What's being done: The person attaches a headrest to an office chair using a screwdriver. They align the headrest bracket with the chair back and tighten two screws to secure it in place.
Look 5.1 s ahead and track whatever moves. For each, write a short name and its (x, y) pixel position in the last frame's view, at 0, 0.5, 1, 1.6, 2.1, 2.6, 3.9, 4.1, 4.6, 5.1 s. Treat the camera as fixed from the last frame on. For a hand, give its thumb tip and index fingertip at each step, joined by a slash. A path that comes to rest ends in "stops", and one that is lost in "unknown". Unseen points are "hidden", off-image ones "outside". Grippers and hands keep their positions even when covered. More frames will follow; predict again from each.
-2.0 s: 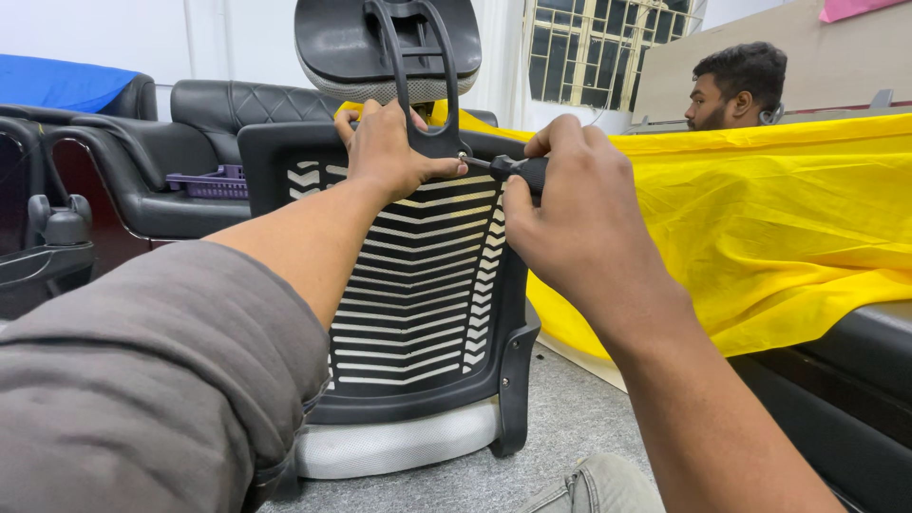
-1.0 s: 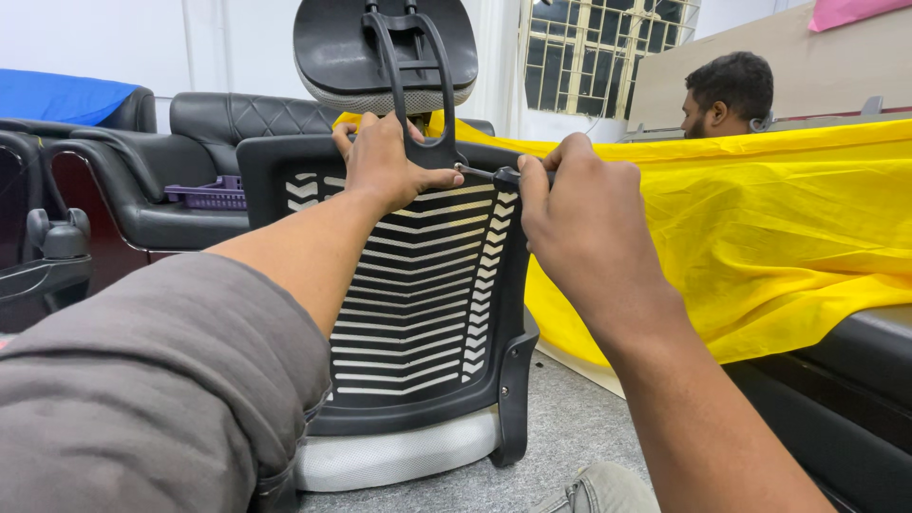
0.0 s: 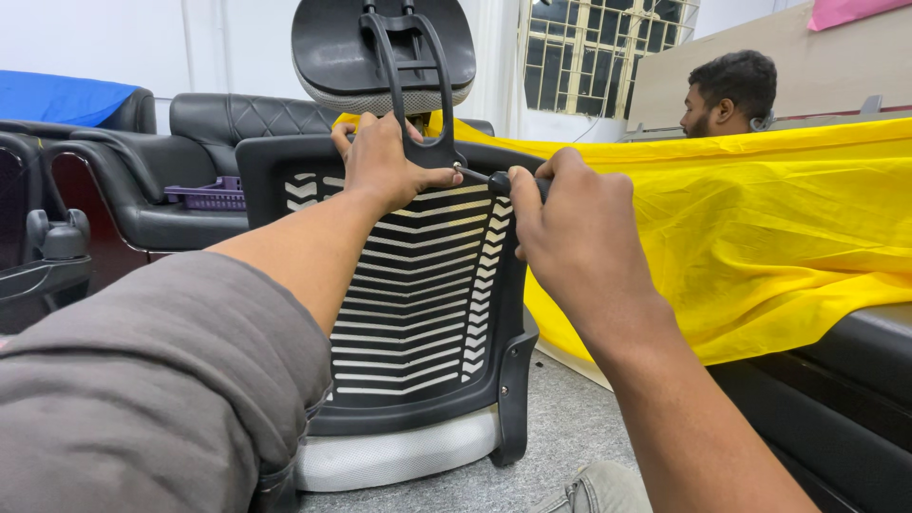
right hand: (522, 184)/(539, 201) (528, 164)/(547, 182) (520, 164)/(544, 172) (505, 192)/(528, 170) (513, 199)/(530, 177) (518, 204)/(535, 177) (510, 198)/(531, 175) (505, 183)/(526, 188) (517, 183)/(537, 202) (530, 178)/(540, 206)

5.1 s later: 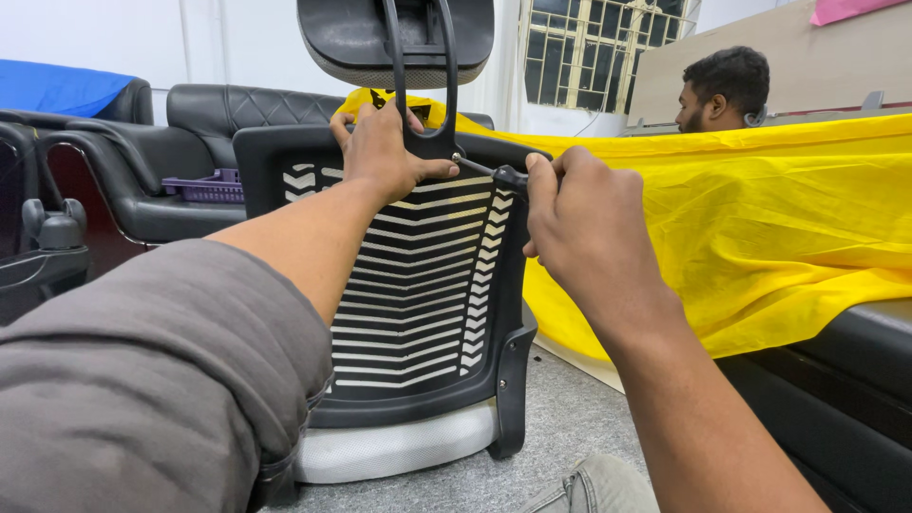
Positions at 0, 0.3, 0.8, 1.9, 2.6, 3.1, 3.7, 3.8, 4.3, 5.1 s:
right hand: (534, 171)/(543, 199) (510, 161)/(538, 154) (521, 167)/(550, 164) (516, 153)/(533, 171) (510, 171)/(537, 153) (509, 151)/(537, 142) (521, 163)/(538, 183) (510, 147)/(544, 148) (527, 149)/(546, 156) (526, 154)/(545, 176)

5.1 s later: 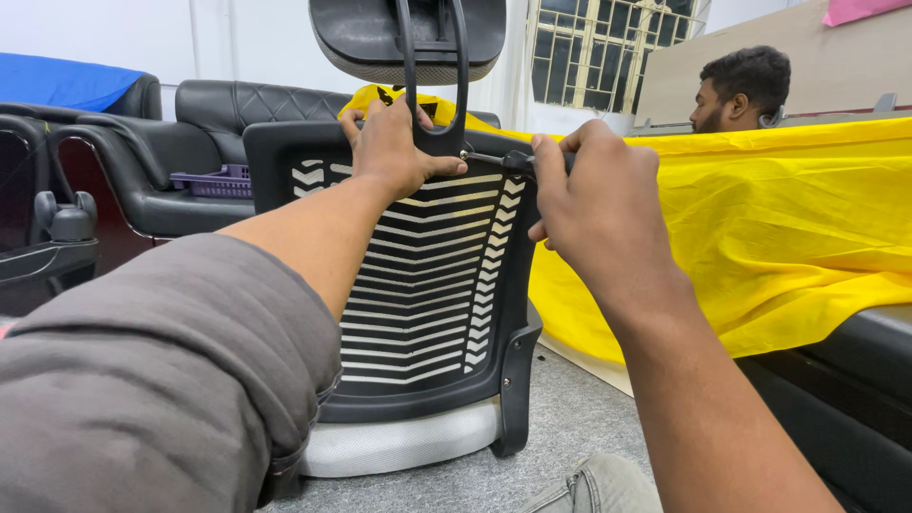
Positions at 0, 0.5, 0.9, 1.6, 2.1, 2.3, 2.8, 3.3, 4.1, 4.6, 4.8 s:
black-handled flathead screwdriver: (523, 162) (522, 164) (518, 168) (513, 182) (510, 172) (505, 169) (513, 171) (513, 172) (523, 168) stops
right hand: (539, 149)/(558, 171) (548, 144)/(565, 165) (536, 162)/(550, 180) (510, 185)/(530, 167) (516, 187)/(515, 160) (516, 164)/(533, 167) (523, 167)/(553, 171) (530, 162)/(553, 178) (538, 174)/(558, 150) (547, 157)/(578, 134) (550, 144)/(565, 161)

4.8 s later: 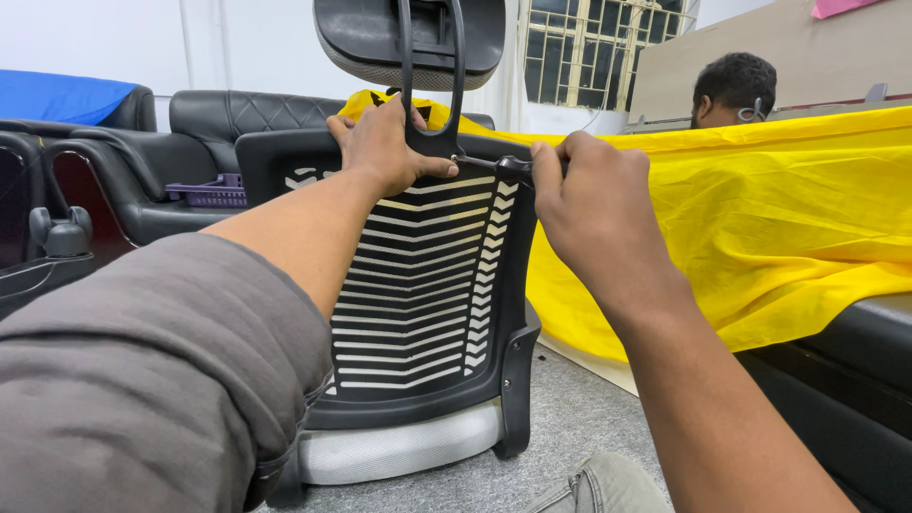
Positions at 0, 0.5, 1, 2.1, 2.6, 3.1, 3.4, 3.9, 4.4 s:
black-handled flathead screwdriver: (517, 170) (520, 169) (517, 170) (497, 164) (509, 158) (509, 167) (508, 176) (500, 175) (496, 169)
right hand: (539, 146)/(555, 163) (542, 154)/(555, 181) (542, 145)/(564, 164) (509, 155)/(534, 166) (528, 161)/(557, 170) (519, 164)/(553, 166) (524, 190)/(543, 158) (509, 192)/(522, 160) (502, 164)/(532, 160)

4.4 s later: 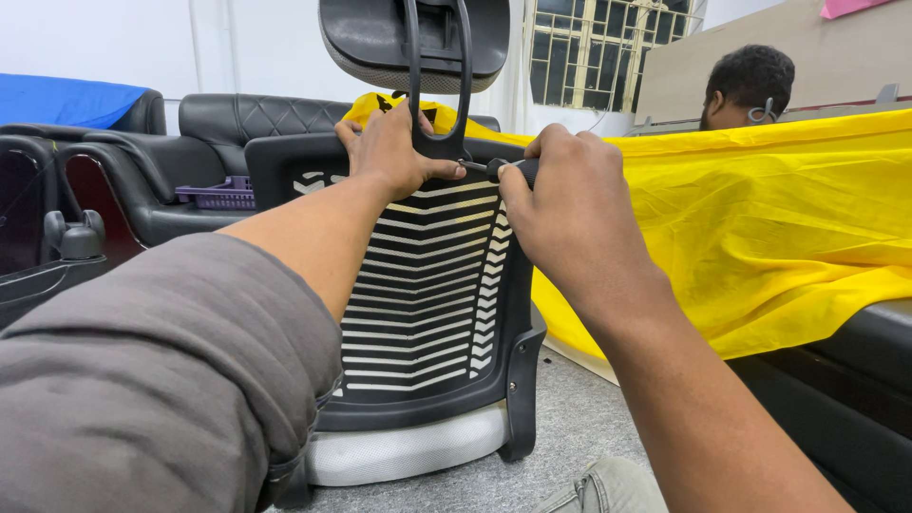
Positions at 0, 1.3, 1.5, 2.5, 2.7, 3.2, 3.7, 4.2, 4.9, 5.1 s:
black-handled flathead screwdriver: (502, 170) (505, 173) (506, 175) (508, 180) (515, 193) (518, 205) (519, 211) (514, 211) (508, 214) (503, 225)
left hand: (465, 177)/(425, 135) (464, 177)/(424, 135) (464, 175)/(425, 134) (464, 176)/(423, 134) (462, 177)/(425, 136) (462, 177)/(420, 130) (440, 195)/(403, 121) (437, 190)/(420, 135) (444, 188)/(407, 124) (442, 188)/(405, 125)
right hand: (507, 165)/(538, 161) (515, 170)/(537, 211) (513, 173)/(544, 173) (511, 188)/(540, 181) (544, 180)/(548, 238) (535, 203)/(547, 241) (536, 213)/(546, 249) (526, 213)/(548, 241) (510, 237)/(535, 245) (503, 251)/(529, 252)

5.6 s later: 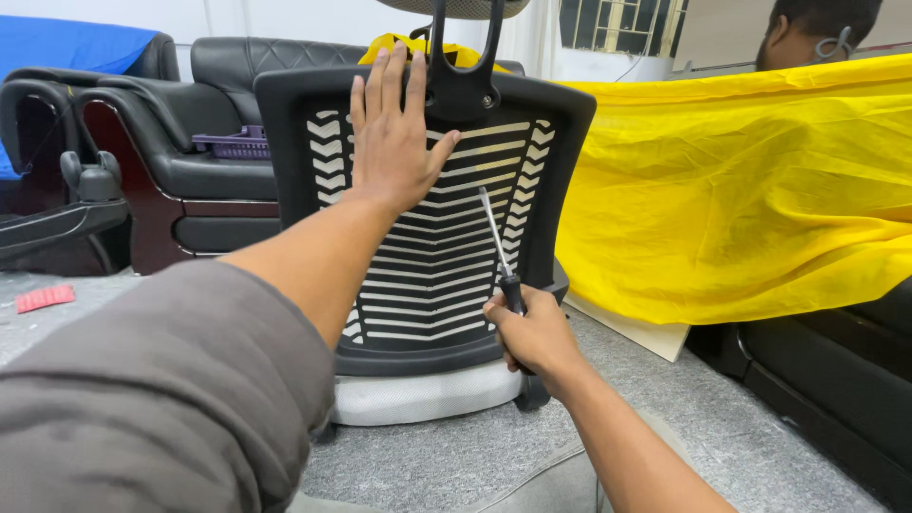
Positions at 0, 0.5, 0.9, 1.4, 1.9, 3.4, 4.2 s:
black-handled flathead screwdriver: (509, 281) (516, 345) (549, 360) (568, 389) (630, 381) (708, 457) (772, 483)
left hand: (457, 133)/(417, 51) (465, 271)/(447, 240) (470, 350)/(460, 344) (496, 401)/(490, 395) (558, 391)/(550, 390) (685, 431)/(672, 407) (676, 424)/(660, 404)
right hand: (488, 307)/(491, 316) (497, 365)/(498, 377) (533, 378)/(535, 391) (556, 411)/(563, 417) (619, 401)/(621, 399) (702, 473)/(712, 464) (758, 506)/(761, 504)

